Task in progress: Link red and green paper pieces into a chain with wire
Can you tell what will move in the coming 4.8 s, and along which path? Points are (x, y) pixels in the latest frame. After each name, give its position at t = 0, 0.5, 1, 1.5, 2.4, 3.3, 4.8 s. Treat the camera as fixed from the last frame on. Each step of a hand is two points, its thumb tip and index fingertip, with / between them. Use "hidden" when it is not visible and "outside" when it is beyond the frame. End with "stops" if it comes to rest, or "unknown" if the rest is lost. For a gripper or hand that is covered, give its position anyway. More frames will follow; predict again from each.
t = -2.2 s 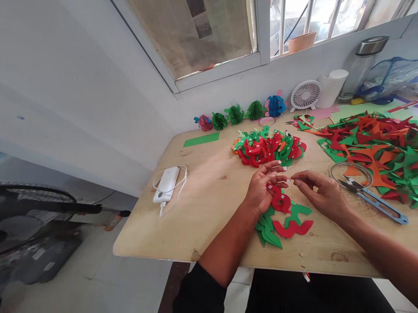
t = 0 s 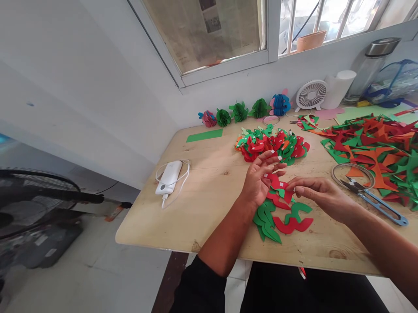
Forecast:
red wavy paper cutout: (278, 186) (296, 165) (295, 165) (293, 165) (296, 165) (294, 164) (288, 164)
left hand: (275, 168)/(273, 153) (287, 169)/(287, 175) (299, 179)/(299, 187) (296, 180)/(297, 185) (298, 181)/(302, 185) stops
right hand: (294, 189)/(286, 193) (308, 171)/(298, 170) (306, 172)/(297, 172) (305, 173)/(301, 172) (304, 177)/(305, 178) (302, 180)/(301, 181) (301, 181)/(299, 182)

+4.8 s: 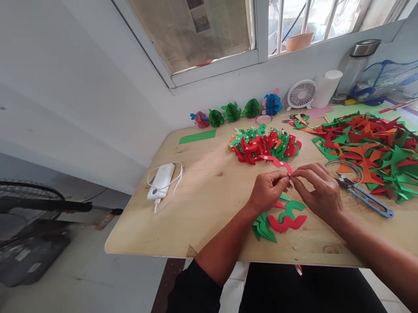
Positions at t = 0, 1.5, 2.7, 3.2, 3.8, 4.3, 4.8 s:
red wavy paper cutout: (281, 163) (286, 164) (278, 167) (277, 168) (273, 165) (282, 163) (289, 165)
right hand: (293, 179)/(291, 180) (296, 175)/(296, 178) (294, 179)/(291, 181) (293, 181)/(291, 181) (291, 184)/(287, 179) (301, 172)/(294, 168) (298, 170)/(296, 179)

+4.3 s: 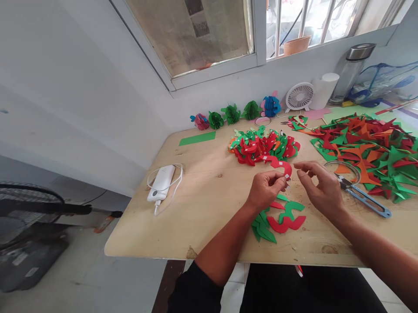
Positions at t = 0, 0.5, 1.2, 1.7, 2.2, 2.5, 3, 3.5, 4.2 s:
red wavy paper cutout: (281, 164) (288, 166) (289, 165) (278, 170) (276, 171) (277, 177) (284, 180) (287, 182) (283, 179)
left hand: (287, 180)/(291, 184) (290, 183)/(293, 188) (288, 175)/(287, 178) (283, 170)/(276, 162) (278, 176)/(279, 163) (281, 174)/(276, 164) (292, 181)/(288, 173) (296, 182)/(292, 176) (290, 175)/(289, 181)
right hand: (299, 172)/(293, 169) (296, 171)/(295, 179) (296, 172)/(294, 178) (289, 182)/(291, 187) (287, 183)/(290, 189) (289, 182)/(289, 189) (294, 173)/(292, 174) (293, 175)/(292, 179) (290, 178)/(291, 183)

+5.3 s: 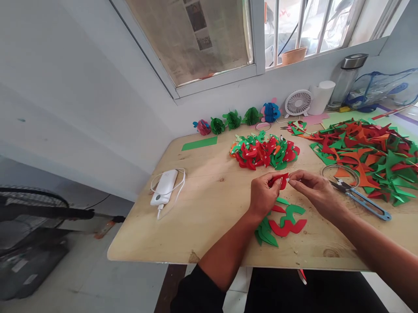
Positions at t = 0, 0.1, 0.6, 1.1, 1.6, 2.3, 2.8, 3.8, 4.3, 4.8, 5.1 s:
red wavy paper cutout: (280, 181) (281, 182) (281, 187) (282, 186) (282, 187) (281, 189) (280, 191) stops
left hand: (281, 181)/(285, 174) (282, 182)/(287, 175) (284, 181)/(286, 179) (283, 182)/(287, 182) (283, 183)/(288, 184) (285, 186)/(289, 185) (287, 185)/(288, 185) (289, 186)/(287, 189) stops

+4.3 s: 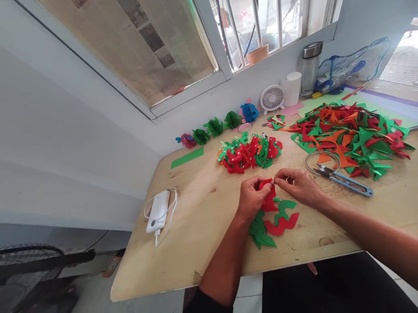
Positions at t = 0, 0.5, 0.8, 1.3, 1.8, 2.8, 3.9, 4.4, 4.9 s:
red wavy paper cutout: (268, 192) (268, 192) (270, 192) (270, 191) (272, 191) (274, 190) (262, 182) stops
left hand: (273, 184)/(273, 186) (273, 184)/(273, 186) (274, 185)/(274, 186) (273, 185)/(276, 185) (274, 185)/(277, 185) (277, 185)/(278, 189) (266, 177)/(265, 179) (265, 176)/(264, 177) (267, 175)/(265, 174)

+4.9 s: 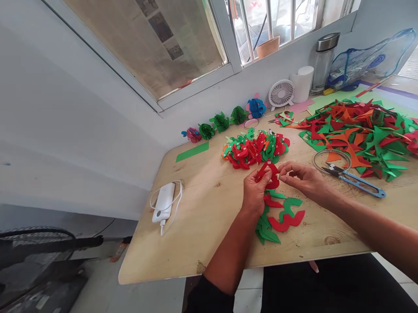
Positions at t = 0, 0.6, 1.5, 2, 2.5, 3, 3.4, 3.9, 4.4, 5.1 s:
red wavy paper cutout: (269, 176) (277, 178) (273, 175) (271, 175) (271, 174) (270, 172) (269, 170) (267, 169) (266, 171) (274, 167)
left hand: (274, 172)/(272, 170) (283, 178)/(281, 177) (281, 175)/(277, 171) (281, 174)/(277, 169) (281, 175)/(275, 170) (281, 174)/(273, 170) (278, 175)/(272, 170) (277, 173)/(270, 167) (277, 175)/(269, 168) (266, 168)/(272, 167)
right hand: (280, 176)/(282, 180) (282, 171)/(284, 175) (282, 171)/(283, 172) (281, 171)/(281, 173) (280, 171)/(281, 171) (280, 171)/(281, 172) (279, 172)/(280, 173) (281, 172)/(280, 174) (282, 173)/(279, 175) (281, 170)/(284, 174)

